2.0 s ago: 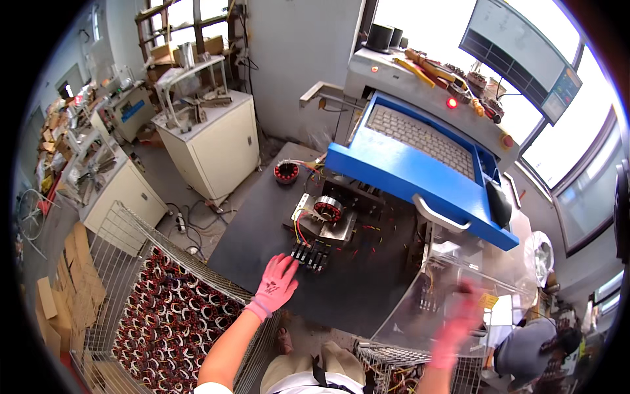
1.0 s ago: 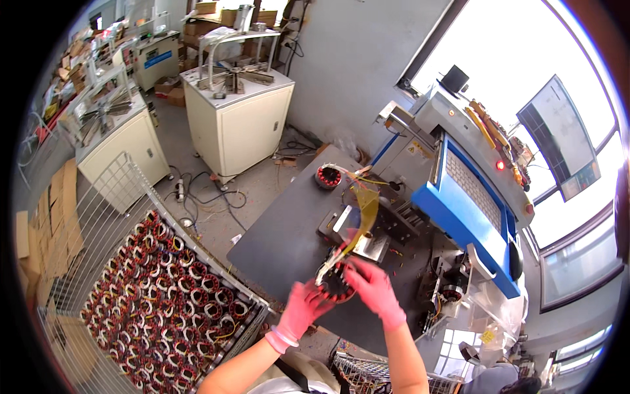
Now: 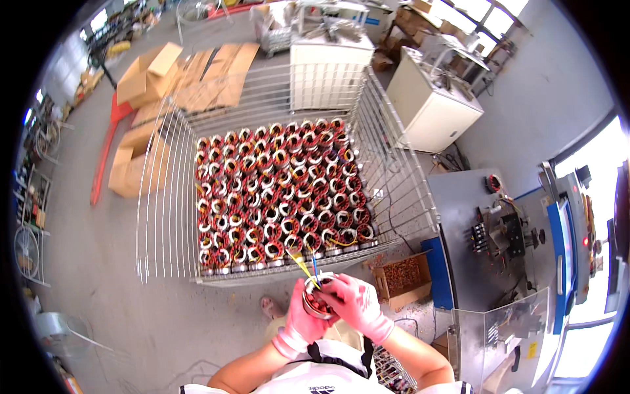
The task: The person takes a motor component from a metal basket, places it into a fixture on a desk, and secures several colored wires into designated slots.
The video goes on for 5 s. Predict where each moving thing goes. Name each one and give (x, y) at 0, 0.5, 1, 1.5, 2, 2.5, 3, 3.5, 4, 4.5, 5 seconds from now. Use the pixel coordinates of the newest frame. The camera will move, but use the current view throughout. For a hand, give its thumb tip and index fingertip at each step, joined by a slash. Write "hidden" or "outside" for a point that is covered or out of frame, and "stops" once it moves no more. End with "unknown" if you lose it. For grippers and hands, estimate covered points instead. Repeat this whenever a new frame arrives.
red-wound motor stator with colored wires: (321, 297) (279, 245) (297, 165) (298, 168) hidden hidden hidden hidden hidden hidden hidden
red-wound motor stator with colored wires: hidden hidden hidden hidden hidden hidden (348, 367) (354, 365) outside (409, 364) (417, 330)
left hand: (296, 282)/(329, 280) (223, 247)/(211, 232) (126, 254)/(118, 251) (120, 263)/(114, 260) (130, 236)/(121, 233) (265, 239)/(266, 225) (410, 357)/(419, 342) (409, 357)/(421, 345) outside/(393, 388) (406, 355)/(415, 338) (426, 257)/(424, 270)
right hand: (324, 295)/(327, 290) (278, 256)/(284, 252) (296, 172)/(297, 167) (295, 173)/(295, 170) (314, 221)/(314, 217) outside (346, 374)/(345, 370) (356, 368)/(353, 367) outside/(391, 391) (419, 365)/(421, 354) (434, 334)/(434, 328)

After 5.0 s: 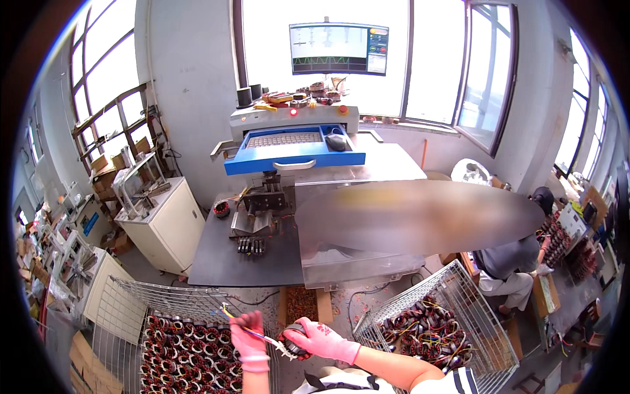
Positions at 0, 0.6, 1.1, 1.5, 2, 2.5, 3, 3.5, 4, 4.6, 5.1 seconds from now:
red-wound motor stator with colored wires: (296, 341) (300, 285) (249, 267) (250, 260) (241, 250) (247, 223) (251, 212) stops
left hand: (231, 318)/(240, 324) (253, 295)/(256, 293) (208, 239)/(219, 244) (183, 251)/(190, 251) (219, 228)/(231, 238) (223, 250)/(223, 247) (237, 249)/(236, 245) (248, 259)/(246, 249) (256, 279)/(255, 264) (213, 204)/(229, 207) (252, 275)/(250, 260)
right hand: (288, 335)/(297, 326) (295, 280)/(300, 272) (246, 267)/(255, 263) (249, 257)/(255, 257) (242, 249)/(249, 247) (252, 227)/(257, 219) (253, 215)/(256, 207) (245, 236)/(249, 241) (251, 239)/(254, 238) (242, 220)/(239, 232) (250, 236)/(253, 236)

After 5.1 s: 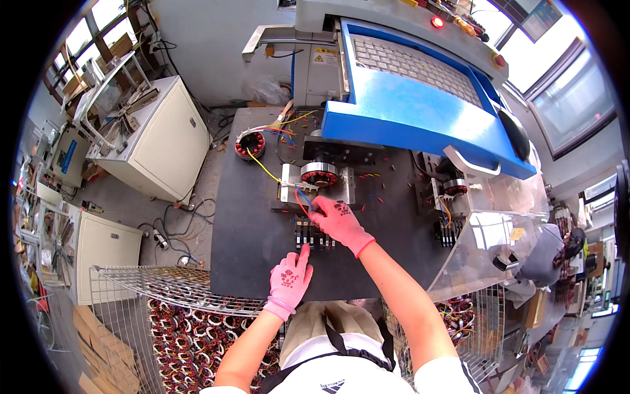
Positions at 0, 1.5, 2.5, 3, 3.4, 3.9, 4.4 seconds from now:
clear plastic safety cover with black handle: (489, 241) (489, 241) (489, 241) (454, 195) (408, 188) (334, 234) (334, 234)
left hand: (309, 269)/(306, 246) (302, 266)/(299, 246) (283, 247)/(272, 233) (276, 269)/(259, 263) (295, 308)/(270, 305) (302, 315)/(279, 312) (446, 308)/(448, 287)
right hand: (312, 214)/(315, 211) (308, 216)/(309, 217) (377, 272)/(366, 257) (511, 267)/(506, 258) (434, 279)/(432, 268) (371, 298)/(365, 293) (439, 259)/(429, 251)

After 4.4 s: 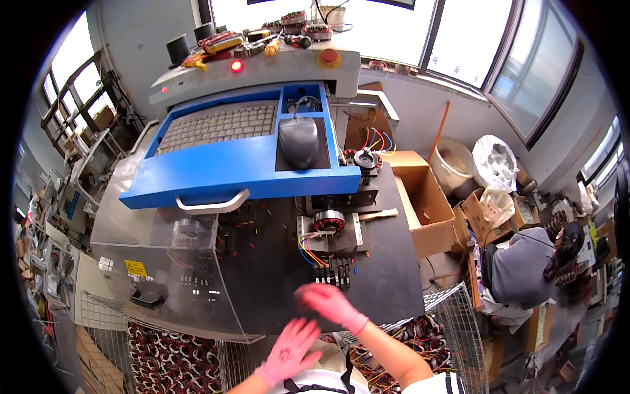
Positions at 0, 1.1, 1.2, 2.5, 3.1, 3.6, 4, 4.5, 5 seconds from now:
red-wound motor stator with colored wires: (329, 222) (218, 245) (191, 226) hidden hidden hidden (149, 164) stops
red-wound motor stator with colored wires: hidden hidden hidden hidden (433, 342) (400, 357) (325, 389) outside (347, 337)
left hand: (320, 353)/(318, 329) (322, 353)/(324, 334) (318, 355)/(321, 337) (363, 340)/(360, 322) (359, 340)/(359, 323) (388, 354)/(392, 352) (308, 388)/(307, 364) (170, 358)/(182, 372) (273, 366)/(268, 360)
right hand: (302, 299)/(296, 290) (232, 223)/(238, 211) (198, 195)/(209, 193) (417, 353)/(414, 353) (440, 337)/(434, 344) (396, 374)/(403, 365) outside/(326, 373) outside/(258, 388) (344, 336)/(350, 321)

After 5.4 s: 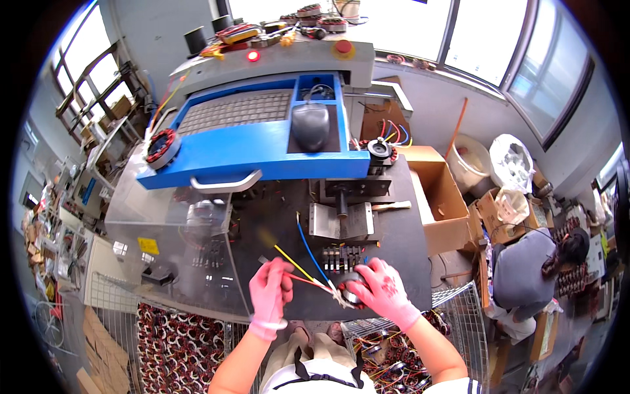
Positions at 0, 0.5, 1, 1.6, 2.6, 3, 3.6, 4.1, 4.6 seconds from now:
red-wound motor stator with colored wires: (354, 290) (340, 209) stops
left hand: (279, 262)/(289, 268) (320, 269)/(321, 261) (336, 285)/(333, 271) (338, 294)/(338, 276) (336, 299)/(331, 276) (335, 298)/(333, 279) (335, 295)/(333, 277) (306, 212)/(306, 203) (329, 297)/(325, 273)
right hand: (351, 287)/(357, 270) (338, 213)/(342, 195) (326, 248)/(328, 251) (338, 249)/(340, 244) (333, 246)/(337, 246) (331, 248)/(336, 244) (330, 249)/(336, 245) (327, 237)/(319, 245) (329, 250)/(335, 247)

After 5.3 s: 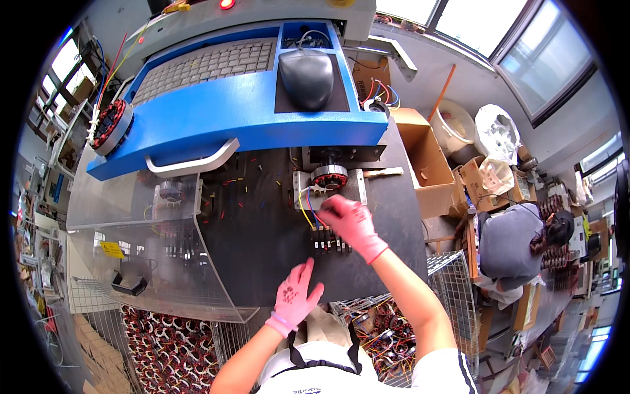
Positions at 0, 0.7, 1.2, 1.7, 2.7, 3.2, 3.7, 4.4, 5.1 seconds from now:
red-wound motor stator with colored wires: (171, 190) (171, 190) (171, 190) (171, 190) (171, 190) (162, 303) (215, 387) outside (162, 347)
clear plastic safety cover with black handle: (141, 251) (141, 251) (173, 245) (336, 200) (339, 249) (339, 249) (339, 249) (339, 249) hidden
left hand: (320, 286)/(310, 260) (297, 330)/(295, 312) (199, 315)/(179, 298) (175, 265)/(161, 250) (195, 269)/(186, 251) (146, 297)/(166, 275) (198, 382)/(214, 363) outside outside
right hand: (324, 213)/(328, 208) (302, 229)/(303, 214) (278, 314)/(274, 310) (447, 266)/(429, 266) (175, 191)/(184, 180) (165, 286)/(164, 262) (187, 343)/(185, 336) outside (171, 351)/(172, 347)

